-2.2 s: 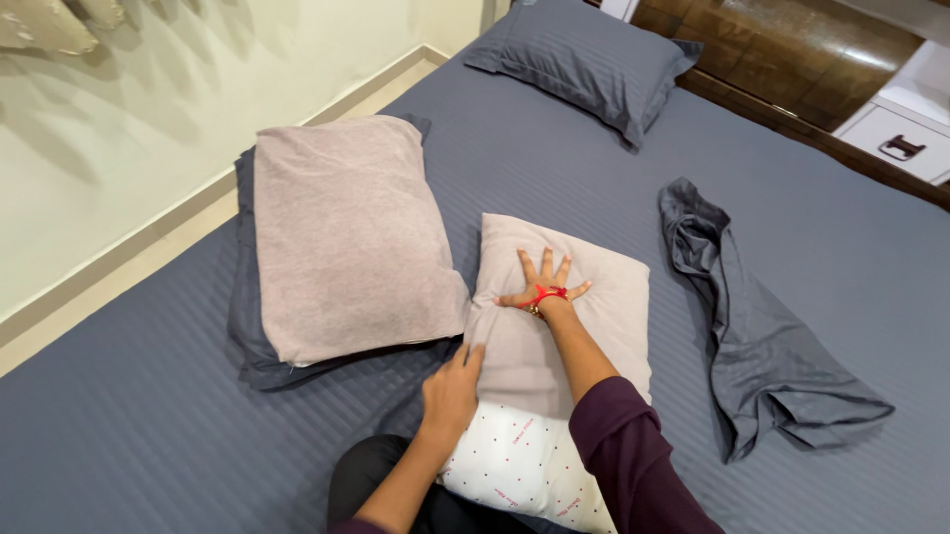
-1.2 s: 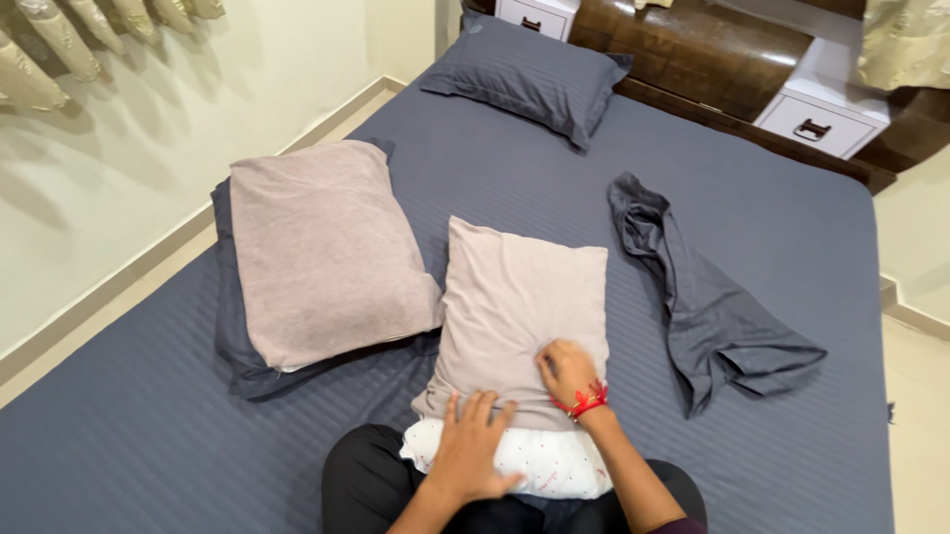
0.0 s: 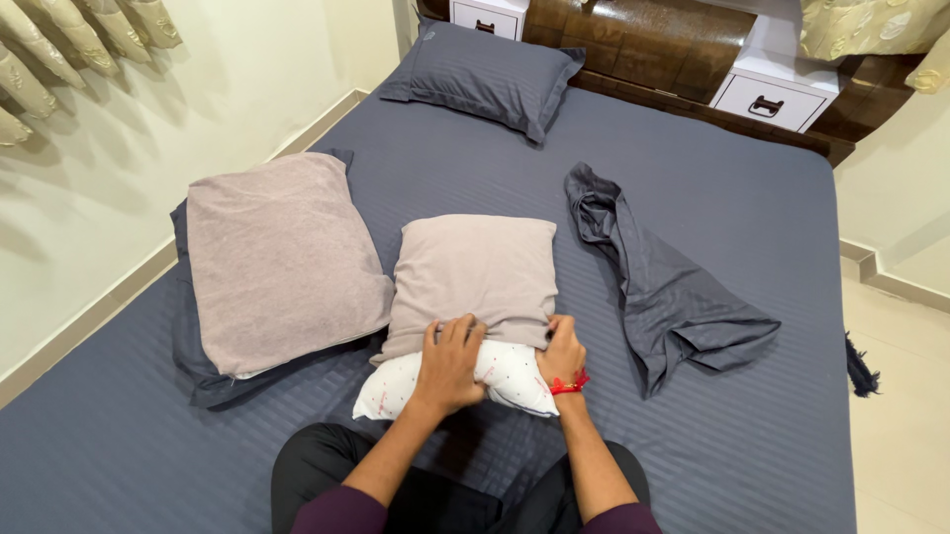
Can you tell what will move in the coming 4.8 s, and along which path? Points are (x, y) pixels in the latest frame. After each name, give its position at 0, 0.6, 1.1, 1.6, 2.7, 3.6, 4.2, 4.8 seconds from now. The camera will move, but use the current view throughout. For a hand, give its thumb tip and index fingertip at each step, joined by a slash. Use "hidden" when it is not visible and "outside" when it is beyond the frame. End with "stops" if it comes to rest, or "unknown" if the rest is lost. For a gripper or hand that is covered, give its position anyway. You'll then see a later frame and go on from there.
white dotted pillow: (496, 374) (462, 377) (498, 417) (464, 415) (445, 359) (443, 369) stops
beige zippered pillow cover: (475, 282) (482, 287) (493, 304) (494, 313) (492, 262) (486, 265) (482, 276) (501, 276)
left hand: (484, 377)/(485, 327) (505, 343)/(512, 330) (520, 409)/(520, 361) (457, 372)/(422, 323) (415, 336)/(406, 320) (401, 369)/(398, 352) (416, 352)/(415, 329) (412, 348)/(413, 333)
right hand: (543, 337)/(555, 323) (557, 377)/(587, 349) (568, 389)/(572, 374) (561, 330)/(588, 328) (490, 371)/(493, 363) (429, 279)/(459, 235) (456, 391)/(461, 346) (485, 374)/(472, 360)

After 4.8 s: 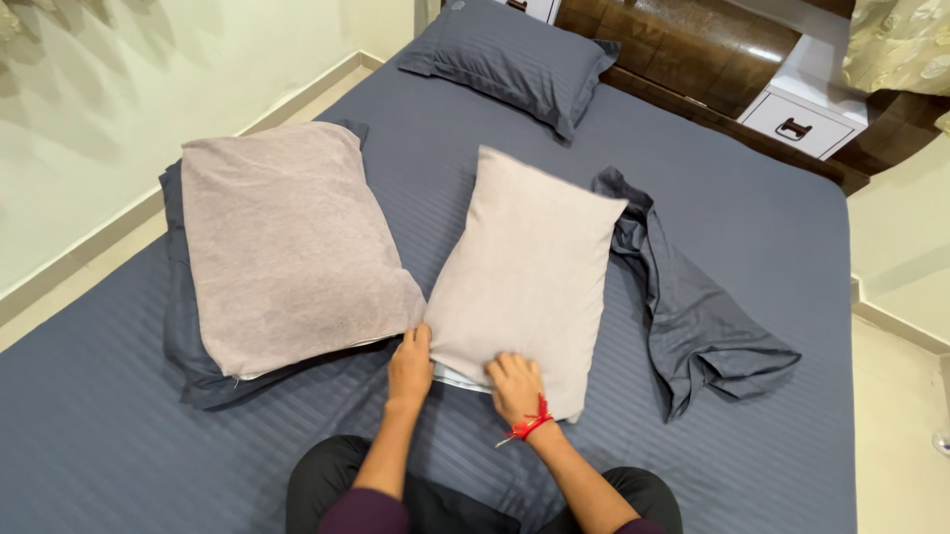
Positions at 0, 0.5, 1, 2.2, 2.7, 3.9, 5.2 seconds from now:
white dotted pillow: (457, 380) (483, 384) (453, 379) (439, 383) (437, 380) hidden hidden
left hand: (423, 350)/(426, 334) (425, 387)/(421, 368) (569, 389)/(559, 384) (496, 381)/(494, 383) (494, 385)/(495, 384) (470, 399)/(455, 394) (483, 371)/(509, 289)
right hand: (502, 384)/(490, 369) (557, 398)/(572, 381) (569, 379)/(563, 361) (601, 363)/(608, 357) (525, 385)/(534, 381) (518, 409)/(531, 410) (509, 366)/(525, 293)

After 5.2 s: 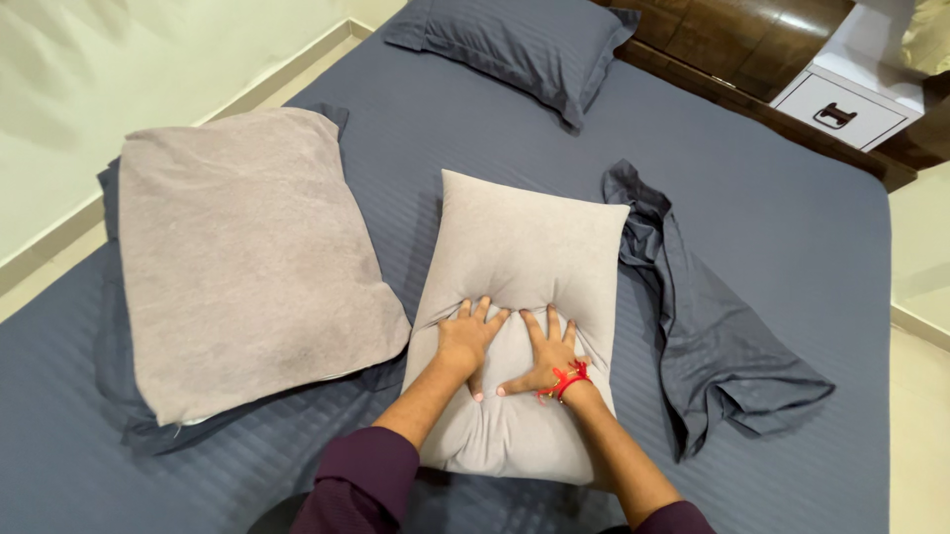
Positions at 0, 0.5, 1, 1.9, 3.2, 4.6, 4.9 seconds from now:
beige zippered pillow cover: (515, 323) (514, 316) (524, 319) (516, 343) (469, 488) stops
dark grey striped pillowcase: hidden hidden hidden hidden (623, 384) (459, 355) (413, 354)
left hand: (472, 402)/(505, 306) (485, 381)/(493, 315) (505, 310)/(513, 246) (489, 472)/(482, 378) (531, 489)/(515, 400) (354, 412)/(363, 396) (195, 396)/(221, 400)
right hand: (502, 398)/(523, 310) (521, 365)/(531, 296) (527, 310)/(547, 250) (503, 454)/(559, 371) (568, 506)/(551, 479) (548, 428)/(554, 381) (539, 386)/(561, 364)

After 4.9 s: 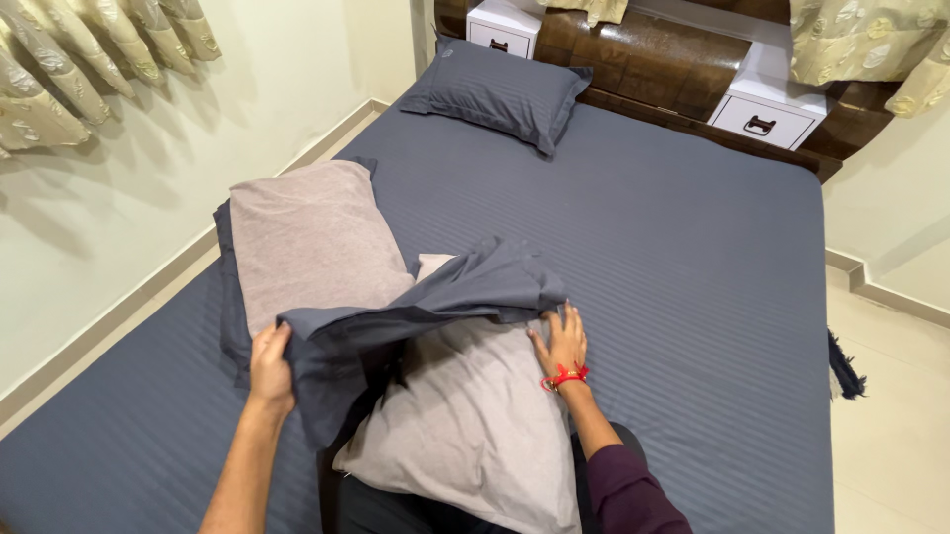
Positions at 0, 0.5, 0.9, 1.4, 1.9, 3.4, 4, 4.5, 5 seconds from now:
beige zippered pillow cover: (472, 403) (472, 403) (472, 403) (472, 403) (472, 403) (472, 403) (472, 403) (472, 403) (505, 438)
dark grey striped pillowcase: (430, 309) (435, 318) (412, 339) (420, 340) (384, 336) (504, 257) (493, 307) (491, 274) (491, 285)
left hand: (289, 326)/(304, 330) (365, 342)/(325, 309) (413, 343)/(423, 336) (351, 345)/(344, 322) (304, 331)/(302, 306) (429, 308)/(401, 282) (408, 395)/(405, 387) (397, 311)/(395, 288) (440, 335)/(431, 336)
right hand: (529, 334)/(545, 316) (466, 351)/(459, 347) (457, 361)/(452, 335) (505, 314)/(485, 304) (473, 288)/(456, 287) (559, 321)/(562, 304) (587, 380)/(583, 375) (586, 294)/(587, 276) (438, 383)/(465, 361)

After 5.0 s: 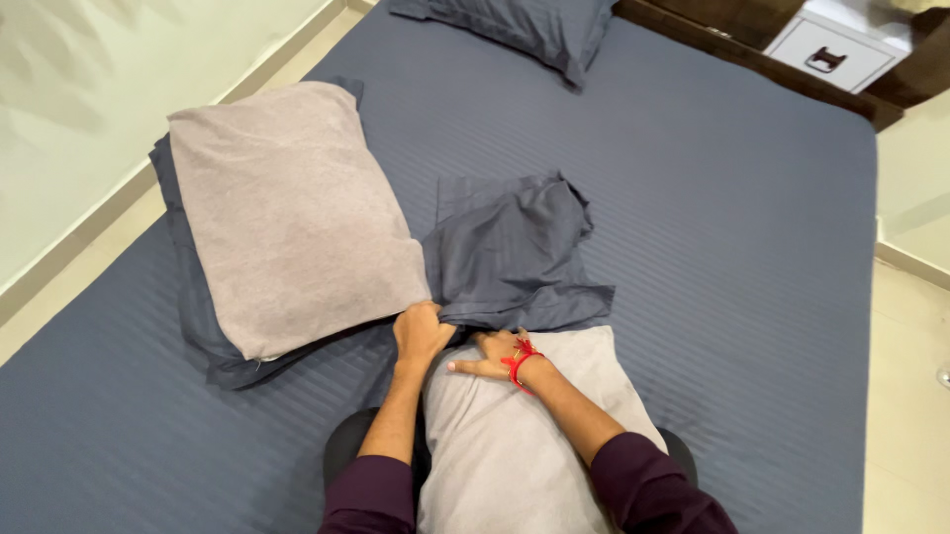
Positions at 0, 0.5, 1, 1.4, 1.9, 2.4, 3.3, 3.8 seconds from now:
beige zippered pillow cover: (534, 445) (543, 432) (532, 440) (530, 443) (533, 433) (543, 443) (532, 418) (523, 420)
dark grey striped pillowcase: (514, 255) (509, 250) (509, 256) (513, 262) (509, 258) (530, 268) stops
left hand: (452, 313)/(441, 312) (440, 304)/(438, 292) (459, 354)/(462, 328) (479, 354)/(469, 323) (479, 354)/(469, 332) (515, 359)/(496, 318) (562, 334)/(567, 322) (536, 328)/(539, 316)
right hand: (453, 373)/(479, 341) (490, 346)/(523, 320) (494, 339)/(517, 323) (489, 347)/(508, 308) (584, 291)/(581, 277) (617, 329)/(614, 308) (620, 330)/(624, 314) (593, 381)/(605, 379)

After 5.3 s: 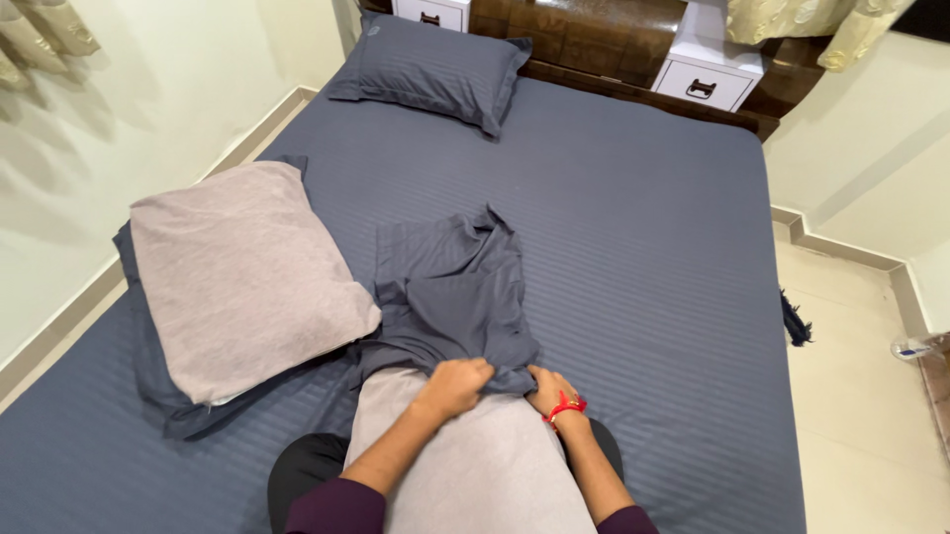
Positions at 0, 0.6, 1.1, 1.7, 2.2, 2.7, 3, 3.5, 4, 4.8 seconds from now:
beige zippered pillow cover: (466, 451) (467, 454) (445, 452) (446, 464) (444, 476) (448, 479) (446, 469) (453, 448) (460, 447) (460, 463)
dark grey striped pillowcase: (453, 304) (449, 306) (441, 301) (440, 305) (418, 320) (423, 323) (431, 316) (432, 305) (440, 313) (431, 322)
left hand: (478, 385)/(486, 376) (373, 392)/(370, 370) (365, 372)/(370, 360) (354, 412)/(351, 392) (385, 422)/(389, 420) (383, 443)/(390, 413) (355, 408)/(346, 390) (368, 390)/(358, 369) (361, 406)/(359, 394) (398, 418)/(401, 397)
right hand: (528, 391)/(527, 364) (539, 395)/(544, 385) (414, 388)/(415, 348) (457, 383)/(461, 374) (463, 381)/(446, 358) (474, 391)/(465, 376) (480, 397)/(477, 372) (509, 344)/(510, 343) (546, 384)/(546, 361) (502, 389)/(502, 386)

